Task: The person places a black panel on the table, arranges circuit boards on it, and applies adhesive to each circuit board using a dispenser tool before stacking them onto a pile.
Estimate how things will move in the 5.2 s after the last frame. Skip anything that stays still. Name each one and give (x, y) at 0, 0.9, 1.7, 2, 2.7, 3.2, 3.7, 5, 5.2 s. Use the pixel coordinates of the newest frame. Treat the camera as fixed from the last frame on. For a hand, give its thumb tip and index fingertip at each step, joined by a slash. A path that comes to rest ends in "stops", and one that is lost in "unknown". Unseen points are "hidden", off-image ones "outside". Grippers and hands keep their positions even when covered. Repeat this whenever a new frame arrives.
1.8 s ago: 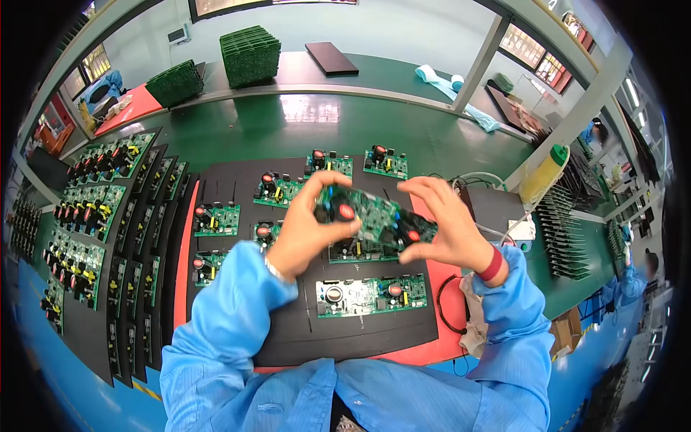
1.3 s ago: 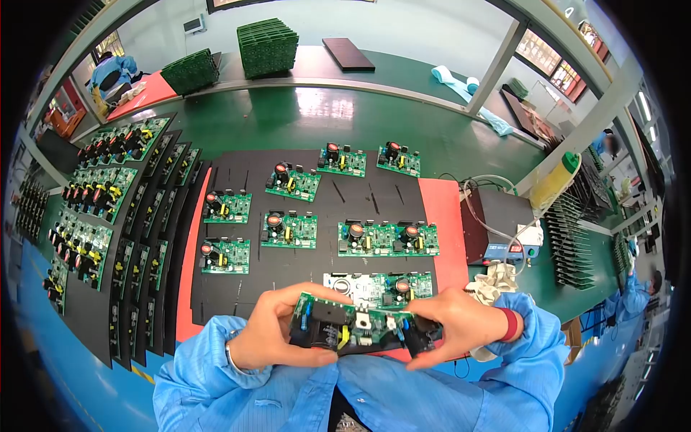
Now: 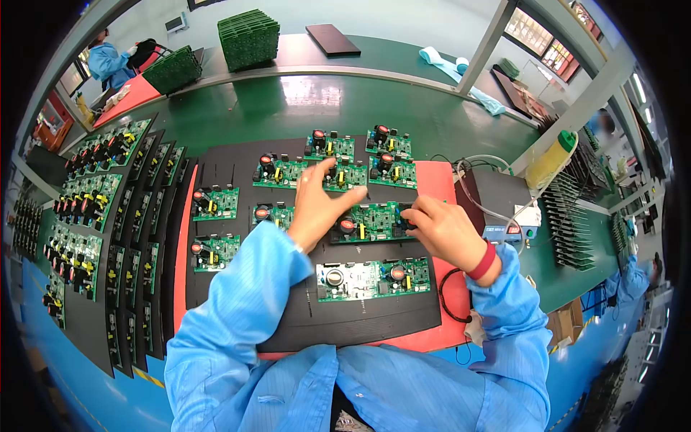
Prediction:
green circuit board: (356, 224) (344, 282) (347, 221) stops
green circuit board: (404, 221) (419, 299) (407, 217) stops
green circuit board: (345, 281) (345, 281) (345, 281) (343, 288) (317, 346) (311, 285) (342, 276) stops
green circuit board: (403, 276) (403, 276) (397, 277) (404, 283) (380, 334) (399, 293) (404, 274) stops
yellow adhesive dispenser with green cap: (551, 160) (551, 160) (551, 160) (551, 160) (551, 160) (551, 160) (551, 160) (564, 153) (579, 151)
left hand: (359, 192)/(332, 163) (322, 280)/(328, 232) (359, 249)/(354, 219) (340, 304)/(331, 271) (333, 370)/(328, 320) (298, 289)/(301, 255) (328, 286)/(324, 254) stops
right hand: (413, 233)/(410, 217) (433, 345)/(410, 306) (400, 287)/(393, 270) (398, 304)/(390, 290) (388, 361)/(371, 328) (399, 324)/(380, 290) (453, 205)/(454, 185) (555, 143)/(583, 161) (574, 133)/(603, 156)

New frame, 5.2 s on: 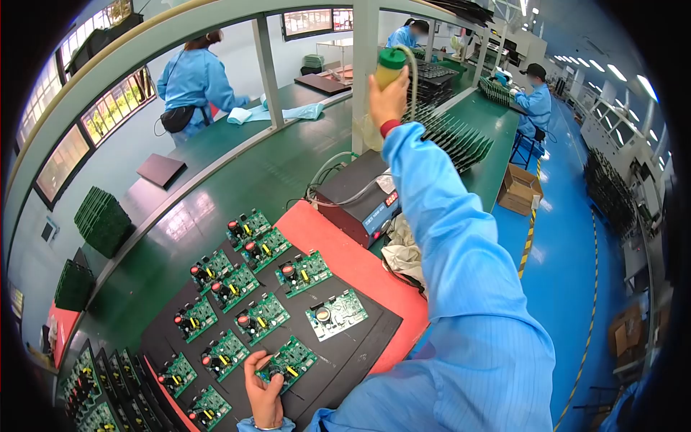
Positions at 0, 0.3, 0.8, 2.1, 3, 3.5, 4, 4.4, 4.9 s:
green circuit board: (287, 364) (287, 363) (309, 325) stops
green circuit board: (336, 314) (336, 314) (336, 314) (300, 348) (319, 332) (319, 333) (319, 331) (317, 333) (312, 328)
yellow adhesive dispenser with green cap: (385, 86) (386, 92) (320, 300) (324, 351) (307, 367) (305, 372) (309, 367) (308, 374) (320, 389)
left hand: (283, 374)/(263, 352) (282, 374)/(261, 357) (316, 384)/(267, 362) (272, 380)/(263, 368) (279, 367)/(282, 350) (277, 365)/(282, 349) (285, 365)/(281, 349) (283, 365)/(276, 349) (286, 361)/(273, 350)
right hand: (369, 78)/(409, 67) (388, 76)/(387, 66) (330, 320)/(305, 228) (346, 376)/(297, 305) (315, 381)/(285, 333) (319, 387)/(285, 345) (320, 383)/(290, 335) (320, 391)/(290, 346) (331, 406)/(299, 371)

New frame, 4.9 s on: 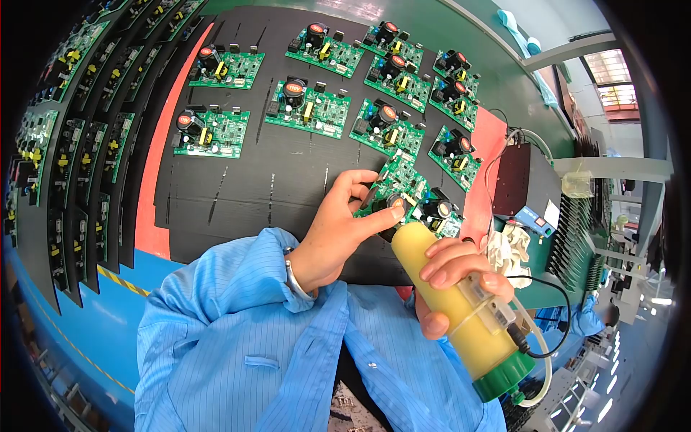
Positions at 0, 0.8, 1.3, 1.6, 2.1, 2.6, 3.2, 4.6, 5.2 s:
green circuit board: (393, 194) (394, 194) (399, 214) (403, 221) (401, 219) (400, 228) (401, 229) (399, 221) (371, 228)
yellow adhesive dispenser with green cap: (461, 311) (475, 301) (515, 279) (509, 271) (509, 278) (507, 248) (522, 267) (512, 270) (516, 271)
left hand: (399, 210)/(385, 177) (395, 208)/(381, 178) (387, 222)/(382, 177) (391, 228)/(390, 187) (389, 224)/(387, 185) (391, 229)/(388, 188) (387, 230)/(388, 189) (386, 234)/(381, 183) unknown
right hand: (416, 325)/(497, 283) (441, 321)/(511, 269) (519, 321)/(552, 241) (506, 304)/(537, 228) (502, 310)/(535, 234) (510, 264)/(513, 193) (529, 292)/(545, 221) (518, 284)/(527, 226) (525, 283)/(528, 227)

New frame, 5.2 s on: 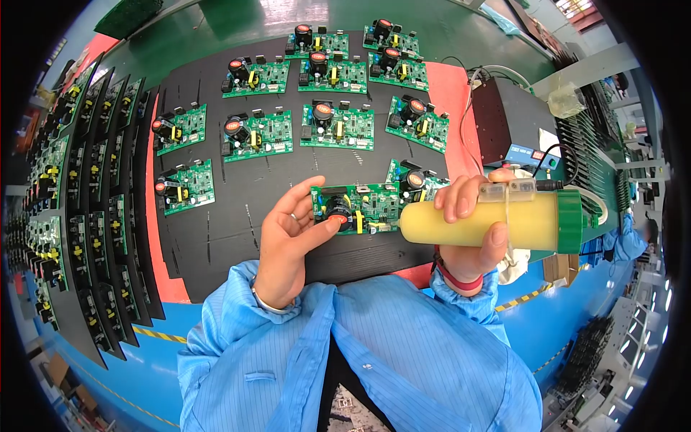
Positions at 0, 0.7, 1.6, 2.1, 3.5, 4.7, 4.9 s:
green circuit board: (308, 229) (221, 266) (56, 317) (44, 345) hidden hidden hidden
green circuit board: (186, 187) (186, 187) (186, 187) (186, 187) (353, 214) (349, 198) (349, 198)
yellow adhesive dispenser with green cap: (491, 222) (501, 231) (434, 229) (476, 232) (412, 270) (406, 300) (420, 290)
right hand: (505, 234)/(492, 167) (542, 248)/(524, 188) (497, 236)/(469, 196) (492, 243)/(483, 162) (427, 321)/(430, 206) (377, 327)/(418, 261) (399, 325)/(448, 246)

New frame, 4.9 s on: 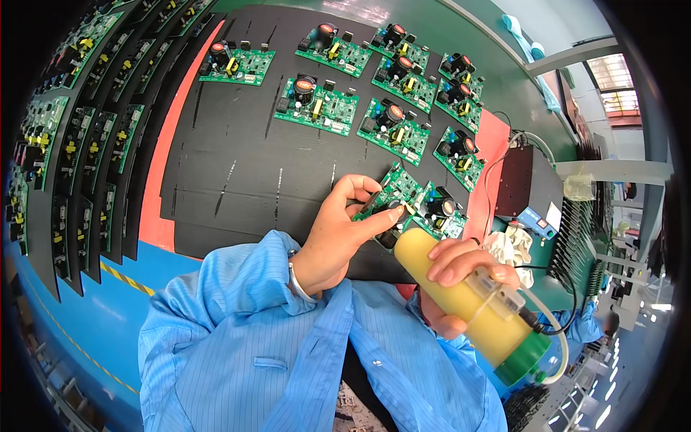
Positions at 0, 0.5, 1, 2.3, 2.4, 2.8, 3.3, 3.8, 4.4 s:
green circuit board: (390, 202) (391, 201) (394, 205) (397, 232) (396, 232) (398, 234) (397, 233) (395, 225) (393, 224)
yellow adhesive dispenser with green cap: (471, 303) (479, 298) (505, 298) (510, 257) (510, 257) (521, 268) (517, 269) stops
left hand: (396, 213)/(383, 188) (400, 214)/(383, 191) (389, 217)/(372, 176) (391, 234)/(389, 194) (391, 234)/(388, 194) (390, 236)/(388, 195) (389, 233)/(386, 195) (390, 236)/(385, 193) (389, 234)/(382, 191)
right hand: (436, 332)/(507, 273) (451, 330)/(517, 264) (503, 340)/(550, 267) (511, 279)/(515, 206) (510, 282)/(516, 206) (536, 292)/(545, 226) (528, 290)/(542, 228) (527, 291)/(526, 229) (520, 282)/(524, 227)

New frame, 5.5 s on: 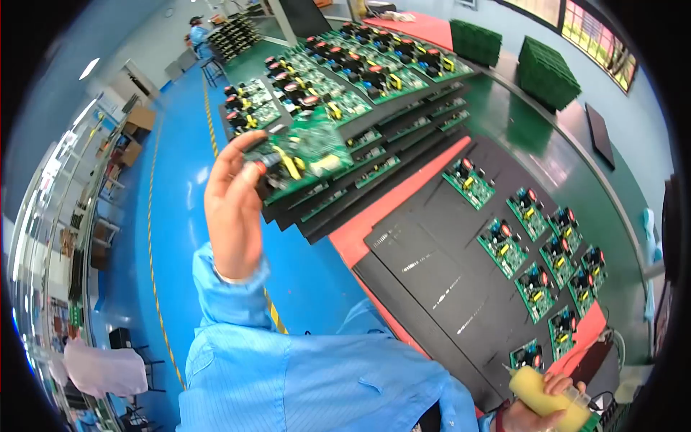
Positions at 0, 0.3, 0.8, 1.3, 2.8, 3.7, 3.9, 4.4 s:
green circuit board: (299, 159) (269, 151) (269, 140) (265, 143) hidden hidden hidden hidden
green circuit board: (470, 183) (470, 183) (470, 183) (470, 183) (512, 339) (510, 338) (511, 335) (515, 331)
yellow adhesive dispenser with green cap: (551, 402) (542, 388) (542, 388) (552, 410) (546, 388) (543, 390) (536, 394) (533, 400)
left hand: (252, 159)/(255, 131) (237, 142)/(242, 136) (244, 133)/(241, 126) (463, 174)/(468, 148) (517, 333)/(518, 322) stops
right hand: (558, 420)/(565, 389) (560, 413)/(559, 386) (559, 408)/(564, 380) (556, 419)/(577, 385) (534, 413)/(573, 372) (530, 414)/(571, 374) (506, 410)/(563, 379) (506, 413)/(565, 388)

